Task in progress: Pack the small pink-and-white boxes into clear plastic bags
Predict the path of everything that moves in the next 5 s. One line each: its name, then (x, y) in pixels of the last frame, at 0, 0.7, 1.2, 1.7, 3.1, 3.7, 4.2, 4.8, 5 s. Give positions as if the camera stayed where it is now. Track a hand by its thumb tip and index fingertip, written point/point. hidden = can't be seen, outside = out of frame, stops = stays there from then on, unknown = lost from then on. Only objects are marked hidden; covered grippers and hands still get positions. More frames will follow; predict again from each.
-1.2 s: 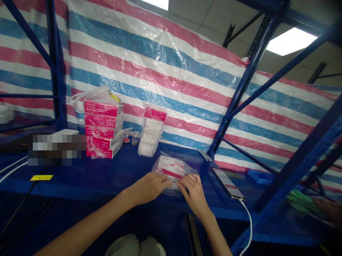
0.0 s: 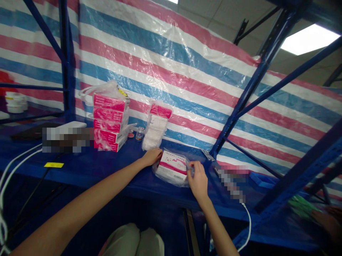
small pink-and-white box: (173, 168) (171, 164) (195, 150) (190, 162) stops
clear plastic bag: (172, 169) (175, 173) (177, 167) (152, 159) (157, 192) (151, 186) (144, 182) (149, 162) (143, 161)
left hand: (163, 154)/(162, 155) (162, 156)/(165, 155) (159, 154)/(164, 154) (132, 126)/(136, 124) (155, 158)/(164, 156) (164, 178)/(174, 154) (151, 144)/(156, 149) (143, 136)/(140, 139) (139, 136)/(138, 139)
right hand: (189, 169)/(187, 166) (170, 173)/(168, 154) (197, 147)/(207, 136) (188, 156)/(199, 152) (183, 180)/(179, 186) (178, 170)/(172, 172) (178, 176)/(175, 169) (186, 153)/(178, 150) (157, 188)/(158, 166)

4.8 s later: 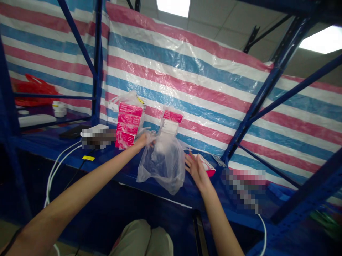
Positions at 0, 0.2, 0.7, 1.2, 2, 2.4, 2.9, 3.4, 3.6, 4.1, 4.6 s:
clear plastic bag: (162, 162) (156, 160) (158, 159) (153, 158) (156, 170) (148, 168) (158, 177) (158, 185) (158, 189) (159, 186) (154, 180)
left hand: (156, 138)/(154, 141) (153, 138)/(152, 141) (133, 168)/(132, 178) (128, 166)/(121, 177) (131, 180)/(136, 175) (128, 185)/(131, 168) (134, 187)/(136, 166) (130, 182)/(132, 174) (129, 173)/(133, 174) (150, 158)/(150, 162) (151, 150)/(156, 142)
right hand: (197, 155)/(188, 153) (170, 184)/(170, 165) (168, 176)/(164, 175) (182, 180)/(180, 178) (184, 175)/(180, 165) (144, 172)/(140, 168) (135, 161)/(137, 156) (152, 157)/(151, 147) (149, 161)/(148, 153) (160, 162)/(158, 151) (180, 167)/(179, 161)

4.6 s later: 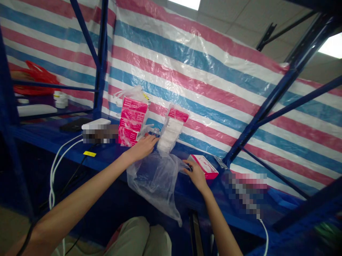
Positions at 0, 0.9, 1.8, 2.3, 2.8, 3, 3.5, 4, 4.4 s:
clear plastic bag: (157, 180) (156, 177) (156, 178) (157, 171) (158, 166) (159, 167) (158, 175) (154, 174) (149, 170)
left hand: (154, 149)/(160, 140) (151, 149)/(156, 153) (121, 190)/(137, 178) (124, 172)/(128, 172) (122, 161)/(133, 162) (139, 154)/(146, 150) (156, 163)/(157, 150) (161, 208)/(172, 184) (167, 188)/(173, 181)
right hand: (183, 168)/(182, 161) (186, 159)/(185, 160) (174, 209)/(178, 188) (186, 182)/(181, 177) (190, 190)/(182, 181) (189, 184)/(186, 169) (166, 170)/(165, 160) (168, 171)/(168, 158) (156, 161)/(155, 150)

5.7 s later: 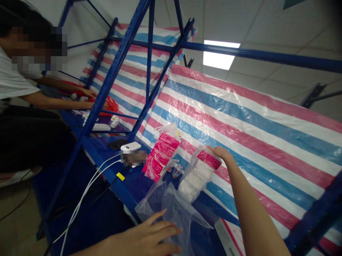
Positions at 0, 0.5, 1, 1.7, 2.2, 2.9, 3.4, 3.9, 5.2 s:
small pink-and-white box: hidden (210, 161) (220, 183) (181, 227) (184, 221) (185, 220) (195, 225) (195, 225) (188, 219)
clear plastic bag: hidden (208, 158) (223, 180) (181, 220) (183, 216) (181, 213) (182, 213) (181, 223) (175, 229)
left hand: (164, 255)/(180, 250) (125, 231)/(139, 236) (156, 215)/(165, 227) (185, 212)/(187, 200) (170, 199)/(182, 194) (163, 176)/(165, 173) (179, 224)/(186, 224) (166, 198)/(165, 198) (171, 199)/(175, 192)

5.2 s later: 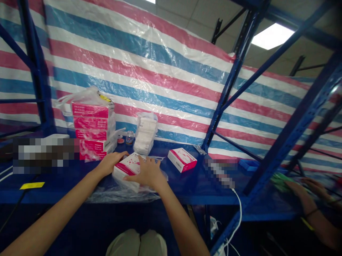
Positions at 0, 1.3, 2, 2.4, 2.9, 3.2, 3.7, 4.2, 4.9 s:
small pink-and-white box: (130, 171) (182, 152) (179, 154) stops
clear plastic bag: (136, 180) (141, 172) (148, 175) (174, 174) (165, 185) (159, 185) (146, 169) (134, 169) (127, 174)
left hand: (126, 164)/(129, 156) (131, 148)/(129, 152) (178, 154)/(179, 151) (166, 177)/(168, 156) (170, 179)/(166, 161) (154, 163)/(152, 163) (116, 141)/(110, 144) (118, 141)/(114, 140) (125, 172)/(121, 179)
right hand: (124, 179)/(139, 157) (179, 150)/(188, 145) (180, 147)/(168, 147) (195, 161)/(184, 154) (181, 161)/(169, 152) (178, 167)/(171, 162) (195, 151)/(191, 151) (143, 189)/(146, 168) (143, 181)/(141, 172)

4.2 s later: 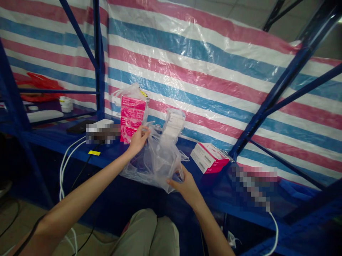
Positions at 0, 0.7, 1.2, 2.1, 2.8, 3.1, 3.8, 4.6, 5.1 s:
clear plastic bag: (162, 159) (156, 161) (157, 164) (155, 169) (154, 166) (153, 164) (148, 167) stops
clear bag of white boxes: (175, 119) (175, 119) (175, 119) (175, 119) (175, 119) (175, 119) (175, 121) (177, 118) (161, 146)
left hand: (151, 131)/(148, 130) (157, 158)/(152, 164) (131, 159)/(124, 162) (126, 166)/(131, 155) (127, 166)/(134, 156) (135, 156)/(142, 152) (145, 156)/(146, 142) (151, 182)/(161, 169) (157, 199)/(166, 175)
right hand: (170, 177)/(172, 160) (169, 170)/(167, 162) (200, 184)/(194, 181) (185, 159)/(181, 152) (180, 151)/(177, 149) (185, 137)/(181, 130) (178, 110)/(178, 109) (183, 102)/(181, 106) (167, 130)/(166, 130)

